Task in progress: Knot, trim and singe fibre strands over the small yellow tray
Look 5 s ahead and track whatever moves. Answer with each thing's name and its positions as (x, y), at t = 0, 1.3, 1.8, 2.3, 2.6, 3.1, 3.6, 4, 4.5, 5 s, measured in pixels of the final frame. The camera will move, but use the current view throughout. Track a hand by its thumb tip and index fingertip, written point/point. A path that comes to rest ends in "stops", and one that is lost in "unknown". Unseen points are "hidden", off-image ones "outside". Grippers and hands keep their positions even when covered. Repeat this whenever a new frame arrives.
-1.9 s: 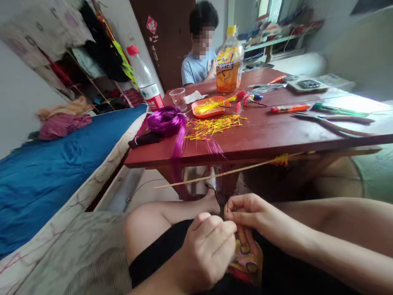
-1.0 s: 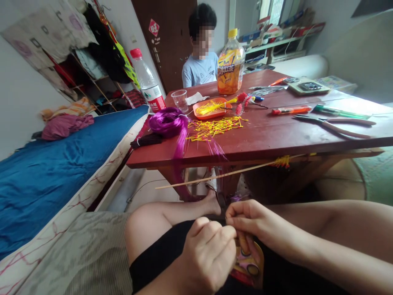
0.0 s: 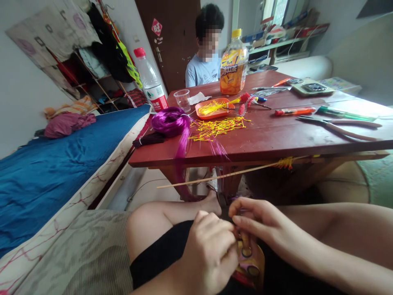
thin yellow and red fibre strand on wire: hidden hidden hidden (233, 232) (234, 237) (234, 246) (234, 247) (235, 250) stops
left hand: (226, 239)/(231, 252) (237, 246)/(233, 252) (228, 250)/(234, 255) (218, 231)/(226, 239) (218, 231)/(228, 235) (215, 242)/(224, 244) (222, 243)/(226, 250) (221, 244)/(227, 252) (220, 246)/(228, 253) (221, 246)/(228, 255)
right hand: (225, 221)/(227, 228) (240, 244)/(228, 253) (222, 226)/(227, 235) (232, 234)/(226, 234) (228, 227)/(225, 237) (224, 241)/(233, 250) (227, 243)/(234, 257) (227, 247)/(233, 255) (229, 250)/(235, 258) (230, 253)/(234, 258)

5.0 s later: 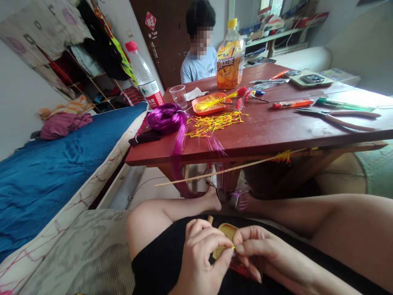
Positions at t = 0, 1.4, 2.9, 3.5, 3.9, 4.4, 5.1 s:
thin yellow and red fibre strand on wire: (233, 247) (234, 240) (236, 236) (236, 232) (237, 237) stops
left hand: (220, 241)/(226, 250) (218, 237)/(227, 248) (227, 226)/(225, 230) (231, 234)/(227, 238) (228, 237)/(222, 234) (232, 238)/(225, 233) (226, 232)/(227, 246)
right hand: (228, 248)/(232, 252) (224, 238)/(234, 246) (227, 234)/(229, 245) (231, 233)/(230, 235) (233, 236)/(228, 239) (233, 240)/(227, 246) (228, 237)/(236, 247)

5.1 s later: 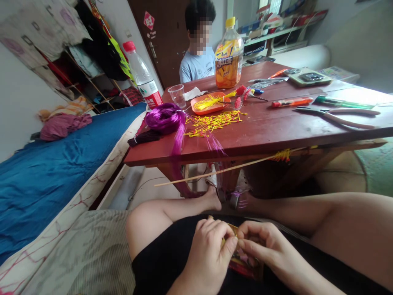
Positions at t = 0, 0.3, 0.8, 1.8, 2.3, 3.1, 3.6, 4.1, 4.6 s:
thin yellow and red fibre strand on wire: (237, 236) (234, 233) (233, 229) (229, 238) (233, 236) (232, 255) (235, 250) (232, 243) (237, 254)
left hand: (226, 232)/(227, 246) (219, 231)/(227, 246) (223, 239)/(222, 233) (230, 260)/(235, 269) (213, 240)/(218, 241) (217, 235)/(227, 252) (225, 244)/(224, 262) (212, 237)/(214, 256) (221, 242)/(221, 264)
right hand: (227, 237)/(236, 247) (226, 235)/(228, 245) (224, 226)/(231, 243) (224, 238)/(224, 246) (232, 243)/(224, 242) (225, 248)/(229, 267) (229, 248)/(233, 264) (239, 234)/(236, 244) (228, 244)/(233, 263)

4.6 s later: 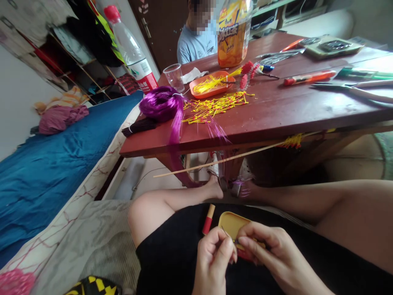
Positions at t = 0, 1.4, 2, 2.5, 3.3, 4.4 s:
thin yellow and red fibre strand on wire: (239, 243) (241, 235) (223, 226) (231, 242) (227, 241) (249, 245)
left hand: (222, 232)/(223, 253) (229, 230)/(235, 250) (208, 220)/(213, 232) (211, 232)/(214, 245) (206, 230)/(210, 247) (228, 245)/(228, 255)
right hand: (230, 235)/(234, 251) (237, 251)/(234, 253) (250, 230)/(248, 216) (239, 248)/(233, 252) (245, 241)/(230, 238) (241, 241)/(235, 241)

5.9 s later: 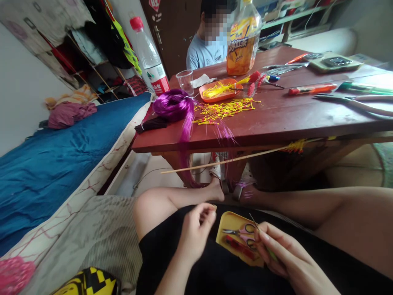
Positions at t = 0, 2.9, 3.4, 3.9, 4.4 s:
thin yellow and red fibre strand on wire: (264, 241) outside outside outside hidden
red thread spool with tan core: (204, 216) hidden outside outside hidden
right hand: (252, 227)/(253, 246) outside outside outside outside

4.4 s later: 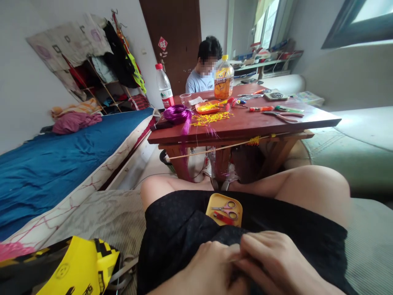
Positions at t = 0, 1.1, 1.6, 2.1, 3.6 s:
thin yellow and red fibre strand on wire: hidden (245, 267) (259, 184) (270, 174) (226, 184)
red thread spool with tan core: hidden outside (213, 214) (192, 196) (199, 189)
left hand: (243, 278)/(243, 279) outside (212, 200)/(215, 204) (189, 183)/(193, 187) (216, 188)/(217, 197)
right hand: (226, 254)/(243, 272) (222, 241)/(237, 257) (252, 180)/(254, 188) (262, 168)/(267, 178) (225, 180)/(227, 188)

